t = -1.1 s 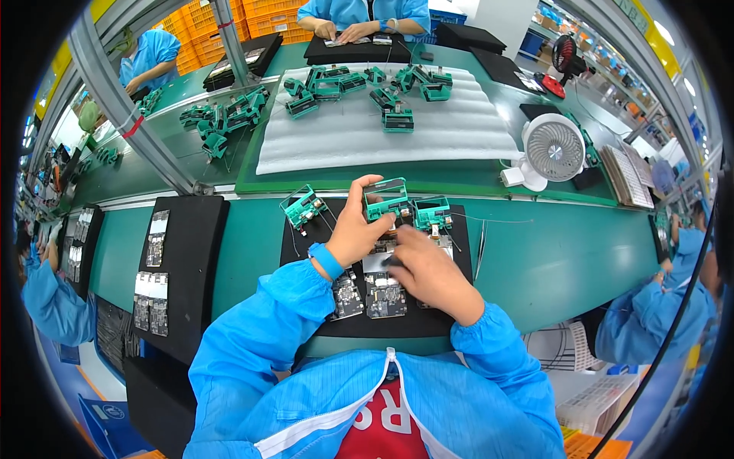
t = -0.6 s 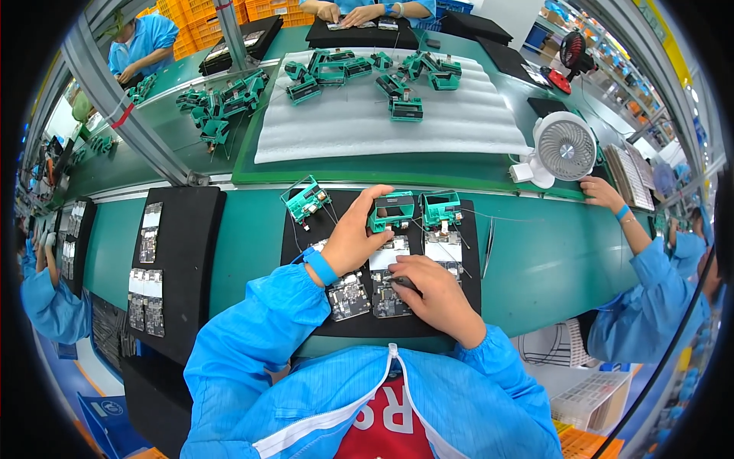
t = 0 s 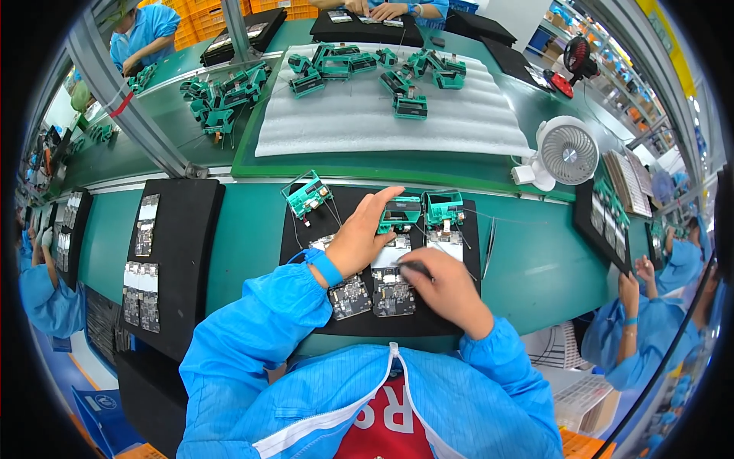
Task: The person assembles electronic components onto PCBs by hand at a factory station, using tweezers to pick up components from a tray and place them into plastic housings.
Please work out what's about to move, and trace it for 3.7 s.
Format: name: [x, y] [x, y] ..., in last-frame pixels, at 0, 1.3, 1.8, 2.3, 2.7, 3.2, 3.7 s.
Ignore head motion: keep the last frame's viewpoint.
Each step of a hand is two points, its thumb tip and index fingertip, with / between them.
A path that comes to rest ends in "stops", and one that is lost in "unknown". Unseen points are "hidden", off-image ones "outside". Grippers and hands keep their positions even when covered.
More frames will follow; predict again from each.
green plastic housing: [400, 213] [387, 203] stops
green plastic housing: [306, 194] [311, 190] [323, 206] [323, 211] [333, 212] stops
small black hand tool: [414, 267] [402, 234] [359, 309] [359, 309] [359, 302] [337, 247] [342, 249]
left hand: [392, 234]/[401, 188] [320, 200]/[294, 173] [334, 226]/[318, 186] [334, 234]/[320, 189] [336, 235]/[328, 189] [332, 239]/[330, 190] [330, 238]/[325, 190]
right hand: [407, 272]/[406, 259] [403, 241]/[405, 232] [354, 315]/[351, 307] [354, 316]/[350, 308] [353, 307]/[350, 296] [347, 249]/[341, 243] [354, 254]/[343, 243]

